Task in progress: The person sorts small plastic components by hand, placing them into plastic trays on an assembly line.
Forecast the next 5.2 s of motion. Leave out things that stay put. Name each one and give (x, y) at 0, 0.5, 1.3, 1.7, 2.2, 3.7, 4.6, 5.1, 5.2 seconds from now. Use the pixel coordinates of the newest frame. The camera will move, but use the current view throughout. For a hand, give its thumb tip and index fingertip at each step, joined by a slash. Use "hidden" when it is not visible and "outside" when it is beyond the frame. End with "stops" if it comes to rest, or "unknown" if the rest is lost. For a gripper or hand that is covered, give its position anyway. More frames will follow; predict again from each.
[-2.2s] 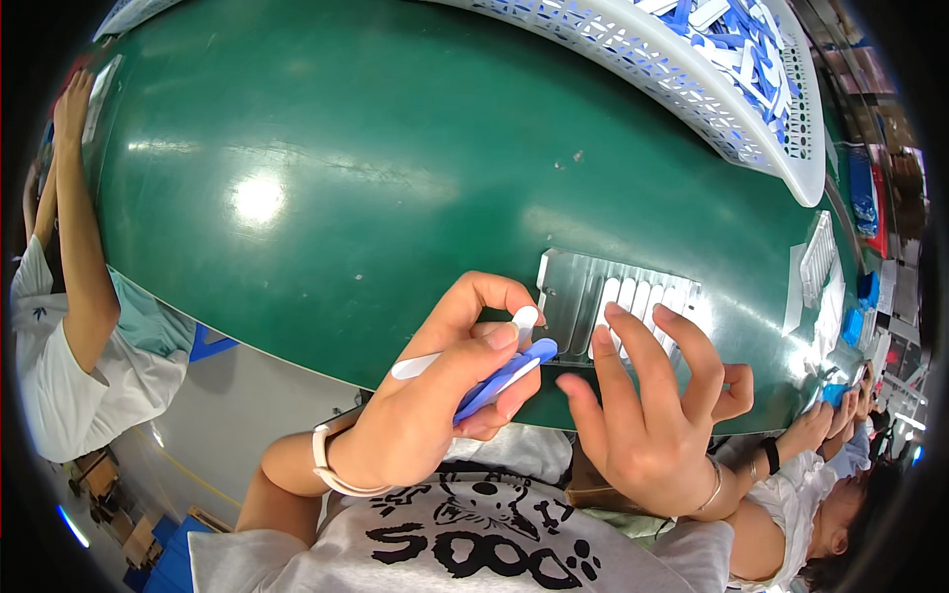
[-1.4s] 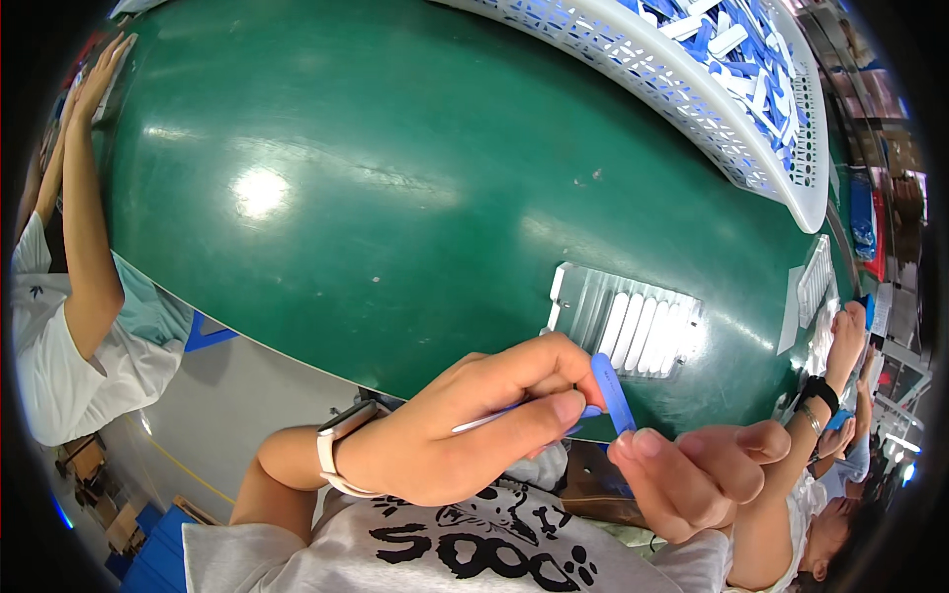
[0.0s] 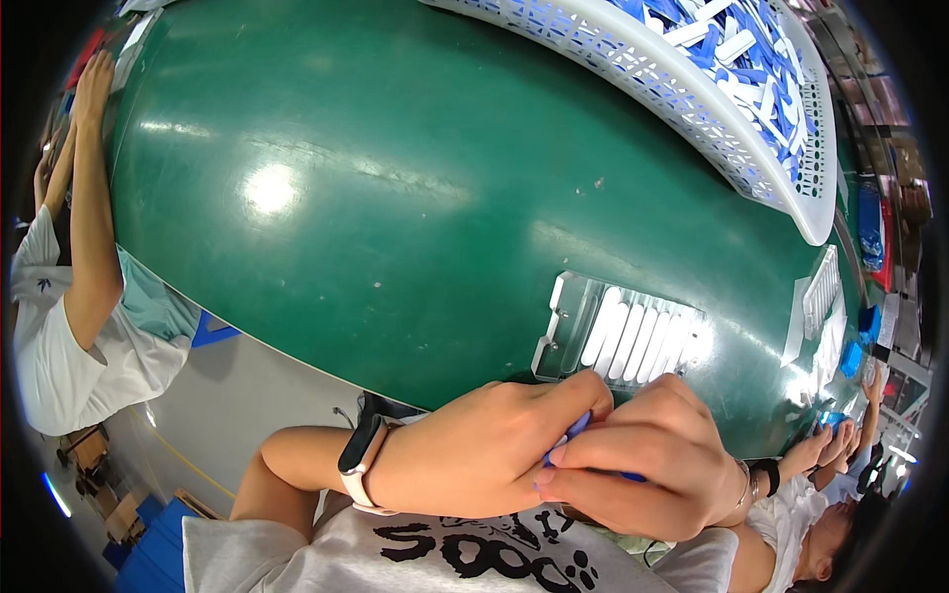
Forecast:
bunch of blue and white plastic strips: (568, 433) (528, 424) (466, 423) (497, 446) hidden (452, 384) (341, 308) (451, 368) (523, 376)
clear slotted plastic tray: (620, 332) (620, 332) (620, 332) (620, 332) (624, 343) (747, 390) stops
clear slotted plastic tray: (820, 291) (820, 291) (820, 291) (820, 291) (820, 291) (820, 291) (539, 300) (671, 347) (646, 344)
blue and white plastic strip: (611, 473) (598, 483) (546, 294) (540, 294) (533, 295) (699, 370) hidden hidden hidden
left hand: (587, 468)/(593, 422) (594, 425)/(615, 440) (494, 438)/(477, 459) (536, 438)/(570, 383) (531, 413)/(568, 346) (499, 248)/(473, 328) (346, 226)/(364, 238) (491, 319)/(533, 315) (574, 335)/(573, 370)
right hand: (584, 487)/(567, 478) (598, 514)/(575, 527) (610, 308)/(623, 301) (612, 280)/(617, 282) (597, 321)/(596, 272) (806, 330)/(825, 281) (538, 359)/(551, 250) (614, 389)/(671, 285) (581, 390)/(635, 281)

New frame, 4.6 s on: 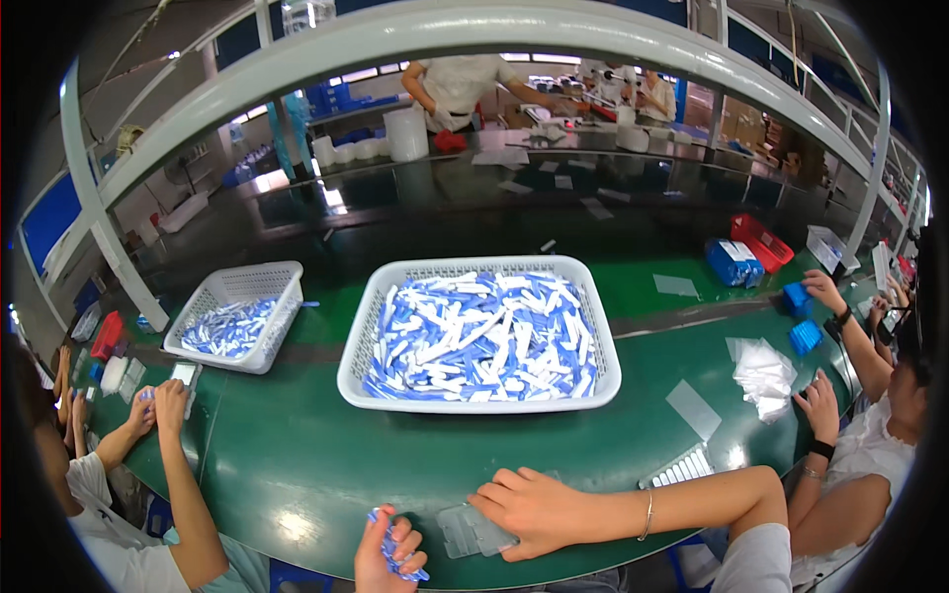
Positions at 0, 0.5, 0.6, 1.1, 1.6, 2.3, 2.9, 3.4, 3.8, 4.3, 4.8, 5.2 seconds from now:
bunch of blue and white plastic strips: (394, 549) (445, 549) (478, 544) (549, 545) (528, 536) (484, 561) (482, 568) (539, 568) (542, 561) (553, 562) (534, 537) (538, 542)
clear slotted plastic tray: (494, 523) (587, 504) (566, 512) stops
blue and white plastic strip: hidden hidden hidden hidden (615, 483) (604, 502) stops
blue and white plastic strip: hidden hidden hidden hidden hidden hidden hidden (592, 540) (585, 531) (594, 536) (594, 517) (594, 504)
left hand: (386, 516)/(396, 518) (449, 525)/(473, 522) (489, 520)/(504, 535) (577, 543)/(566, 530) (552, 527)/(556, 530) (480, 516)/(493, 551) (480, 525)/(488, 558) (576, 569)/(571, 560) (572, 555)/(569, 552) (583, 559)/(579, 555) (547, 543)/(560, 525) (556, 546)/(561, 526)
right hand: (511, 551)/(485, 499) (565, 543)/(556, 479) (540, 552)/(531, 489) (572, 525)/(571, 517) (625, 491)/(625, 484) outside outside (601, 542)/(608, 525) (615, 516)/(608, 499) (605, 551)/(611, 510) (611, 524)/(609, 514) (613, 523)/(605, 511)

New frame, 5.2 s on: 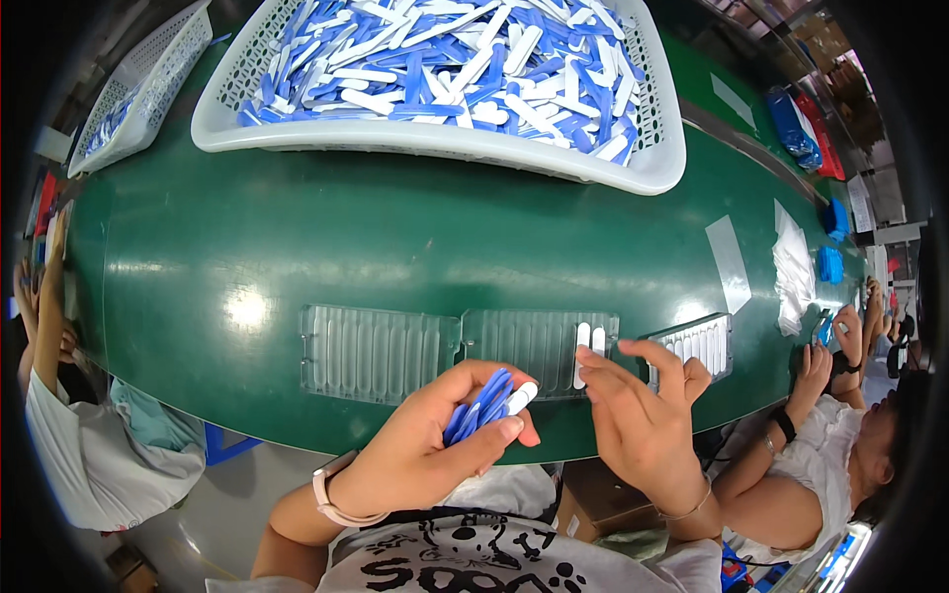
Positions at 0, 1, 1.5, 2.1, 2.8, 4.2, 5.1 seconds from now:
bunch of blue and white plastic strips: (488, 408) (478, 415) (451, 409) (467, 421) (456, 398) (476, 422) (468, 407)
blue and white plastic strip: hidden (551, 395) (566, 344) (557, 354) stops
blue and white plastic strip: hidden hidden (531, 394) (557, 450) (551, 358) hidden (544, 356)
left hand: (514, 425)/(527, 385) (521, 418)/(515, 427) (498, 410)/(483, 421) (516, 435)/(495, 450) (489, 406)/(497, 413) (490, 436)/(528, 417) (471, 387)/(505, 406)
right hand: (599, 391)/(596, 373) (592, 399)/(573, 376) (573, 400)/(577, 391) (572, 434)/(562, 425) (568, 360)/(576, 335) (512, 389)/(513, 383) (557, 384)/(551, 380)

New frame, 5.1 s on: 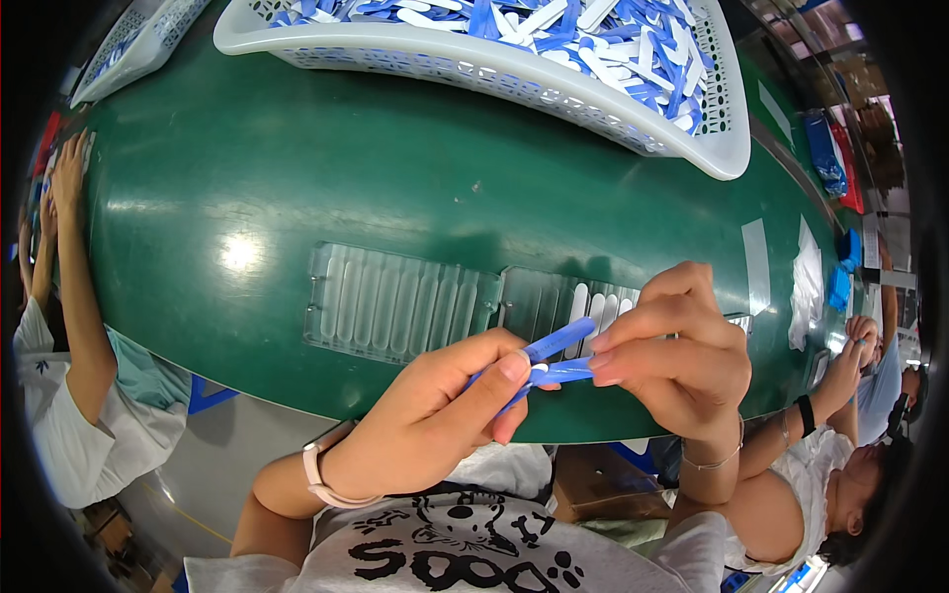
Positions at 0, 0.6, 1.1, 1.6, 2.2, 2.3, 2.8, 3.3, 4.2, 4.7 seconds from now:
bunch of blue and white plastic strips: (507, 382) (459, 378) (469, 372) (472, 374) (507, 400) (497, 385) (498, 392) (479, 368) (408, 353) (404, 363)
blue and white plastic strip: (568, 371) (558, 331) (566, 314) (566, 314) (566, 314) (566, 314) hidden hidden hidden hidden
blue and white plastic strip: (559, 339) (522, 336) (532, 333) (532, 330) (579, 299) (561, 296) (552, 308) stops
blue and white plastic strip: hidden hidden hidden hidden hidden hidden (539, 369) (561, 323) (541, 312) (535, 320)
left hand: (517, 361)/(545, 385) (486, 353)/(509, 374) (501, 356)/(515, 380) (498, 348)/(518, 376) (524, 371)/(553, 391) (512, 372)/(545, 377) (527, 401)/(542, 364) (503, 361)/(518, 345) (425, 344)/(445, 342) (419, 357)/(440, 352)
right hand: (604, 367)/(602, 361) (582, 303)/(585, 287) (620, 291)/(615, 260) (605, 290)/(614, 266) (586, 302)/(592, 285) (576, 297)/(580, 270) (565, 351)/(563, 344) (601, 321)/(602, 320) (533, 388)/(553, 348) (524, 421)/(565, 358)

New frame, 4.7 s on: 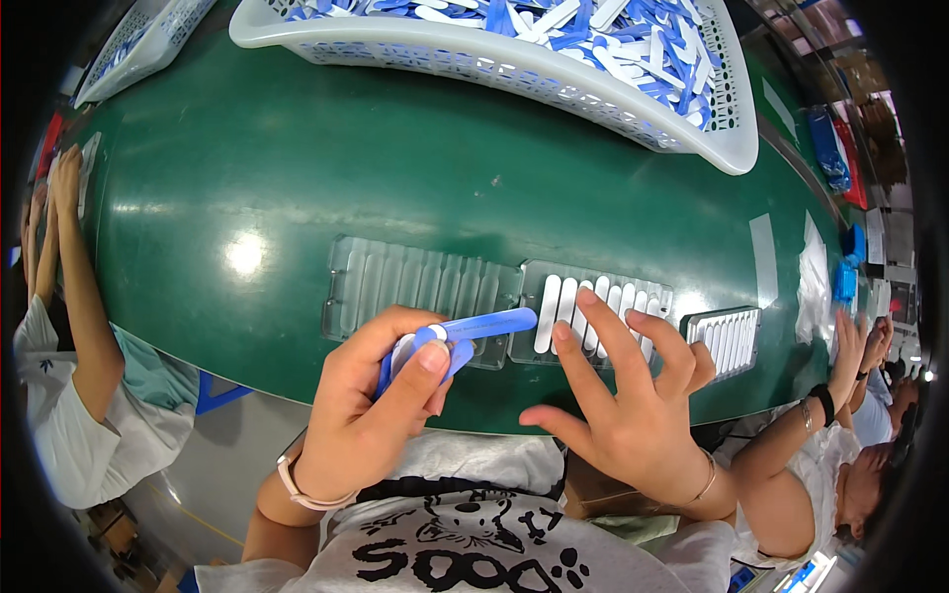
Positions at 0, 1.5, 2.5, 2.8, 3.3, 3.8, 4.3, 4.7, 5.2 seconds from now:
bunch of blue and white plastic strips: (423, 356) (336, 328) (471, 396) (495, 377) (490, 398) (494, 397) (491, 379) (506, 397) (491, 386)
clear slotted plastic tray: (592, 317) (586, 332) (673, 313) stops
blue and white plastic strip: (565, 310) (561, 331) hidden hidden hidden hidden hidden hidden hidden
blue and white plastic strip: (547, 313) (524, 320) hidden hidden hidden hidden hidden hidden hidden
blue and white plastic strip: (489, 325) (367, 288) (545, 388) (600, 315) (612, 318) (603, 303) stops
blue and white plastic strip: hidden hidden hidden hidden (556, 379) (567, 374) (586, 318) stops
blue and white plastic strip: hidden hidden hidden hidden hidden hidden hidden (544, 392) (583, 372)
left hand: (438, 349)/(457, 345) (330, 315)/(351, 306) (493, 393)/(502, 391) (504, 399)/(522, 365) (531, 405)/(525, 390) (537, 408)/(528, 391) (525, 382)/(529, 344) (534, 411)/(538, 382) (521, 394)/(542, 385)
right hand: (539, 413)/(578, 349) (596, 388)/(650, 297) (567, 409)/(559, 356) (604, 320)/(627, 307) (613, 329)/(646, 282) (610, 366)/(610, 323) (626, 368)/(609, 335) (573, 398)/(583, 369) (611, 370)/(626, 354)

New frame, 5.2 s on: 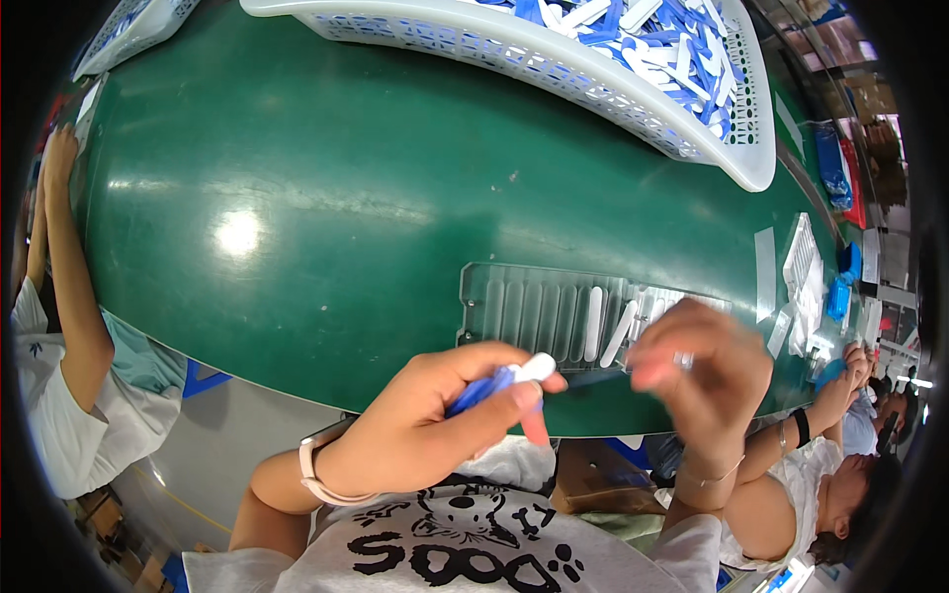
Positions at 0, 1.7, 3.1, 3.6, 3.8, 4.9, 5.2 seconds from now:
bunch of blue and white plastic strips: (498, 385) hidden (501, 376) (487, 372) (489, 385) (500, 392) (443, 345)
blue and white plastic strip: (618, 334) (609, 317) stops
blue and white plastic strip: (596, 377) (571, 308) stops
blue and white plastic strip: hidden hidden (583, 369) (592, 364) (592, 373) (551, 367) (562, 319)
right hand: (621, 375)/(637, 360) (593, 414)/(620, 341) (612, 372)/(613, 358) (619, 377)/(613, 330) (605, 391)/(611, 354) (566, 377)/(577, 320) (581, 359)/(589, 350)

